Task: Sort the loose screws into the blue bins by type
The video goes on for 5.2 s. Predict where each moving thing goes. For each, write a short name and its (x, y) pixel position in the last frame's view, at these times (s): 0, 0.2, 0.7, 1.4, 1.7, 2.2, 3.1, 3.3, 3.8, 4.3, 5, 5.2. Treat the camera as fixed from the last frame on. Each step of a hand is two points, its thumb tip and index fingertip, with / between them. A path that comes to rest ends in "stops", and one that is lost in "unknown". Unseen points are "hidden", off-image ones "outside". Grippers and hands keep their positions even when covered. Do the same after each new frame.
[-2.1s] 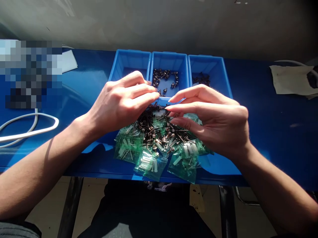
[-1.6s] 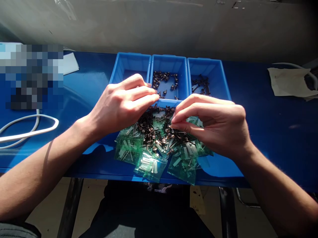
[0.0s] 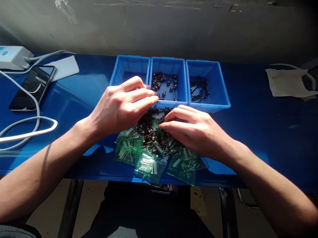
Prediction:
short dark screw: hidden hidden (171, 121) (177, 71) hidden hidden hidden hidden hidden hidden hidden hidden
long black screw: hidden hidden hidden hidden hidden hidden hidden hidden hidden hidden (168, 117) (193, 88)
right hand: (166, 128)/(160, 129) (169, 125)/(162, 129) (170, 127)/(172, 128) (186, 105)/(184, 76) (171, 140)/(162, 134) (170, 128)/(172, 129) (168, 129)/(161, 130) (171, 126)/(167, 129) (163, 132)/(147, 127) (162, 126)/(156, 132) (175, 116)/(167, 121) (198, 91)/(188, 89)

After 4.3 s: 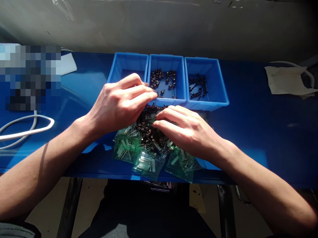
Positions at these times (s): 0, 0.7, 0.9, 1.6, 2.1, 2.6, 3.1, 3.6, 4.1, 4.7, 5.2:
long black screw: hidden (166, 115) (191, 85) hidden hidden hidden hidden hidden hidden hidden hidden
right hand: (161, 123)/(154, 130) (173, 113)/(165, 119) (196, 88)/(187, 86) (169, 123)/(162, 120) (161, 128)/(155, 128) (165, 123)/(156, 124) (174, 117)/(169, 119) (175, 120)/(165, 118) (206, 89)/(214, 56) (166, 123)/(160, 125) (174, 123)/(168, 128)

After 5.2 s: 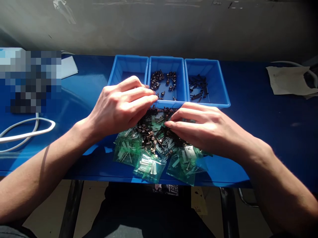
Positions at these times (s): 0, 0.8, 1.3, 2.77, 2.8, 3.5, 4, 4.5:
left hand: (148, 104)/(157, 102) (144, 101)/(155, 95) (145, 102)/(152, 97) (147, 103)/(152, 100) stops
right hand: (174, 125)/(168, 129) (200, 87)/(195, 83) (167, 133)/(162, 130) (181, 106)/(173, 103) (180, 107)/(173, 105) (171, 117)/(163, 118) (172, 118)/(164, 119) (174, 117)/(165, 118)

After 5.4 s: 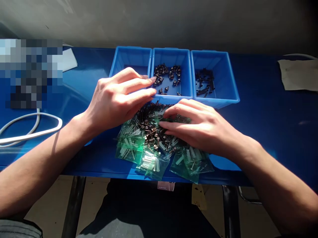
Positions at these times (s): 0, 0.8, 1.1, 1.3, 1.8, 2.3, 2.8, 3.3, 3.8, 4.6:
right hand: (169, 127)/(162, 127) (192, 93)/(192, 71) (182, 139)/(173, 127) (180, 131)/(173, 134) (198, 97)/(191, 97) (181, 131)/(171, 124) (176, 127)/(179, 131) (187, 103)/(181, 94) (178, 127)/(168, 124) (171, 129)/(171, 132)

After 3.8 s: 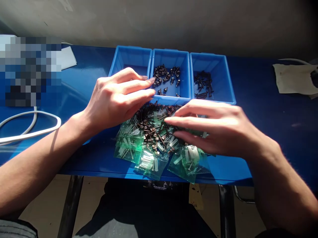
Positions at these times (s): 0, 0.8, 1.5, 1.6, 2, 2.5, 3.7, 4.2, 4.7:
long black screw: hidden hidden hidden hidden hidden hidden (167, 119) (197, 94) hidden
right hand: (177, 127)/(167, 124) (170, 129)/(170, 132) (182, 119)/(173, 116) (174, 130)/(168, 127) (176, 122)/(174, 128) (178, 114)/(174, 121) (171, 124)/(169, 127) (205, 84)/(203, 90) unknown

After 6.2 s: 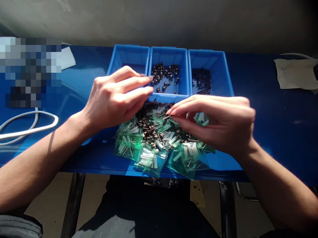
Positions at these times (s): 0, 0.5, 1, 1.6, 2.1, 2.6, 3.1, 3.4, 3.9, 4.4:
right hand: (175, 115)/(171, 122) (193, 88)/(187, 81) (164, 129)/(163, 130) (163, 135)/(155, 132) (171, 124)/(170, 122) (180, 106)/(172, 94) (164, 134)/(156, 133) (167, 127)/(158, 129) (190, 102)/(179, 93) (170, 126)/(166, 131)

